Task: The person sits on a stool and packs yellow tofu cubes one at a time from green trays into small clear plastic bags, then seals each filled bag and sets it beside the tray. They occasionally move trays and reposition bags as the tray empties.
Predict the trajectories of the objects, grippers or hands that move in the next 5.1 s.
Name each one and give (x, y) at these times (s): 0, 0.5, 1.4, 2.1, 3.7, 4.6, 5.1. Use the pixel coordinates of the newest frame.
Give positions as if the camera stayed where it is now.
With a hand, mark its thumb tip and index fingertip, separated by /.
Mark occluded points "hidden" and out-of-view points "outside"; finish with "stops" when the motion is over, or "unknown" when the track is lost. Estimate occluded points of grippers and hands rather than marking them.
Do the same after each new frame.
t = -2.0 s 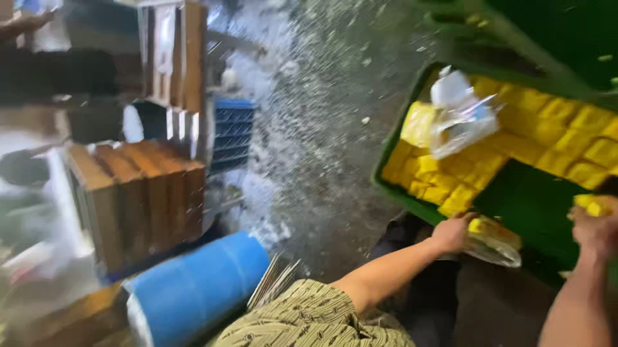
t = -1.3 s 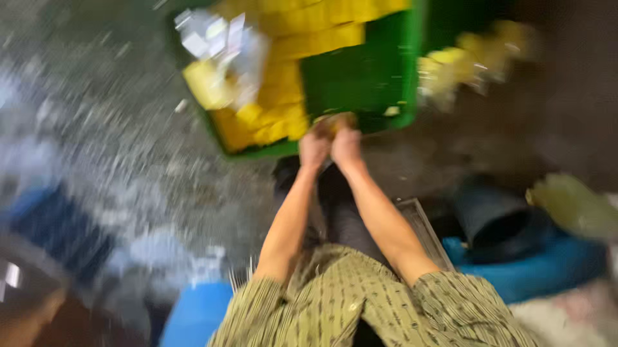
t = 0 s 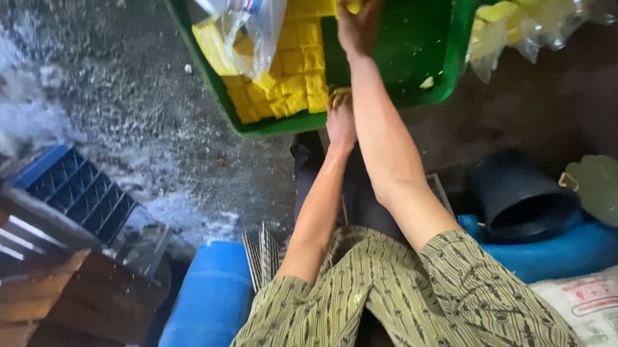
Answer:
small clear plastic bag: (341, 94) (358, 113) (361, 119) (300, 127) (471, 27) hidden hidden
stack of clear plastic bags: (247, 24) (247, 24) (247, 24) (247, 24) (247, 24) (247, 24) (195, 4)
left hand: (364, 99)/(359, 79) (364, 107)/(362, 81) (364, 112)/(381, 88) (248, 59)/(246, 35) (412, 191)/(404, 184) (342, 151)/(337, 143) (242, 153)/(239, 146)

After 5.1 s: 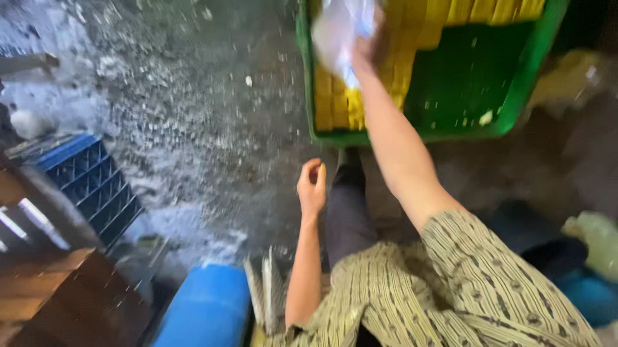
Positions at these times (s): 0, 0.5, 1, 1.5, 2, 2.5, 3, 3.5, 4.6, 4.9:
stack of clear plastic bags: (344, 37) (492, 76) (483, 83) (470, 94) stops
small clear plastic bag: hidden hidden (428, 104) (393, 127) (407, 153) (409, 156) (387, 152) (382, 151) (363, 144) (352, 159)
left hand: (324, 163)/(320, 157) (346, 147)/(342, 142) (437, 66)/(435, 65) (381, 113)/(378, 104) (407, 151)/(401, 148) (392, 178)/(394, 168) (385, 166)/(377, 147) (378, 154)/(371, 134) (347, 142)/(339, 139) (340, 155)/(335, 144)
right hand: outside (508, 42)/(536, 37) (451, 89)/(462, 81) (437, 101)/(427, 96) (401, 154)/(410, 151) (417, 144)/(413, 132) (391, 140)/(394, 118) (389, 145)/(386, 118) (356, 151)/(349, 139) (392, 111)/(405, 107)

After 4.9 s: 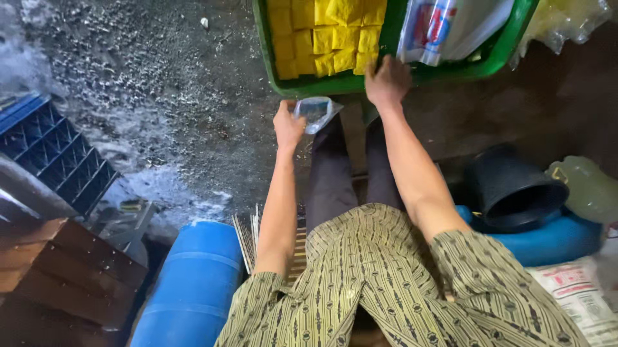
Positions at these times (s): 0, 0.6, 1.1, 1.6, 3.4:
small clear plastic bag: (315, 113) (304, 108) (394, 58) stops
yellow tofu cube: (365, 64) (364, 37) (427, 32) (424, 88) hidden
left hand: (302, 109)/(295, 96) (296, 105)/(288, 100) (381, 47)/(375, 31) (377, 54)/(372, 42) (395, 55)/(396, 23)
right hand: (353, 54)/(368, 47) outside (414, 31)/(430, 9) (419, 76)/(412, 64) outside

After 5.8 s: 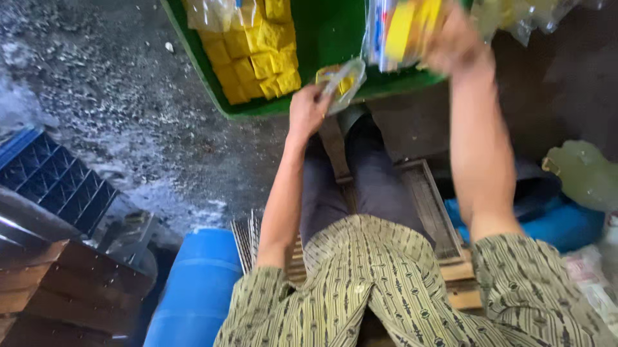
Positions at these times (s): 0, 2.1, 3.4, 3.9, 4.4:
small clear plastic bag: (342, 83) (335, 88) (547, 66) hidden hidden
small clear plastic bag: (222, 13) (222, 13) (222, 13) (222, 13) (237, 14)
left hand: (335, 86)/(332, 79) (334, 86)/(324, 58) (509, 97)/(561, 52) (287, 50)/(266, 20) (239, 14)/(229, 9)
right hand: (402, 46)/(401, 3) (395, 52)/(394, 35) (498, 83)/(559, 54) unknown

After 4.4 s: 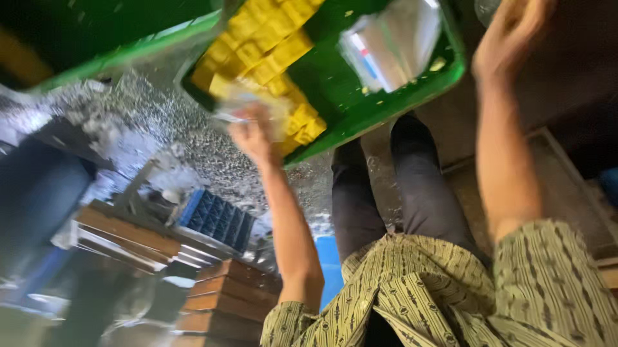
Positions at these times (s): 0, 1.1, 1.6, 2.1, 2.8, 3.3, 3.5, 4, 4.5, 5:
small clear plastic bag: (251, 111) (291, 146) (277, 169) (284, 162) (282, 172) (293, 163) (301, 158) (280, 158) (294, 162) (287, 168)
yellow tofu cube: hidden hidden hidden hidden (257, 115) (257, 115) (257, 115) (257, 115) (257, 107) (279, 143)
left hand: (250, 113)/(247, 108) (273, 153)/(272, 153) (267, 176)/(242, 169) (281, 174)/(276, 173) (274, 167)/(262, 158) (276, 166)/(259, 156) (283, 170)/(272, 157) (270, 160)/(249, 152) (277, 165)/(270, 158) (276, 174)/(272, 170)
right hand: outside (301, 129)/(305, 127) (291, 156)/(298, 151) (297, 163)/(285, 157) (287, 190)/(272, 171) (296, 164)/(288, 139) (305, 146)/(299, 123) (280, 156)/(272, 135) (255, 102)/(254, 85) (269, 133)/(280, 109)

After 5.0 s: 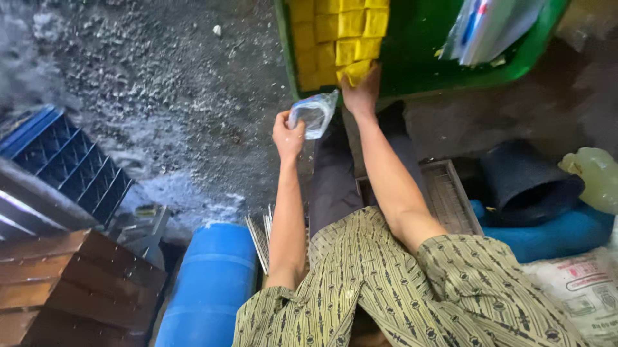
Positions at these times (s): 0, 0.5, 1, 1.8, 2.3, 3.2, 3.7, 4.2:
small clear plastic bag: (314, 114) (335, 66) (345, 40) (318, 35) (355, 13) (330, 28) (342, 34) (392, 74)
yellow tofu cube: (355, 73) (386, 71) (378, 68) (329, 20) hidden hidden hidden hidden
yellow tofu cube: hidden hidden hidden hidden hidden outside outside (427, 72)
left hand: (303, 114)/(294, 108) (327, 64)/(316, 60) (339, 37)/(320, 35) (322, 33)/(319, 30) (345, 1)/outside (318, 16)/outside (337, 12)/(322, 5) (402, 55)/(387, 46)
right hand: (342, 57)/(382, 33) (369, 67)/(394, 39) (360, 64)/(388, 40) (325, 16)/outside (347, 12)/(366, 7) outside outside (414, 61)/(407, 46)

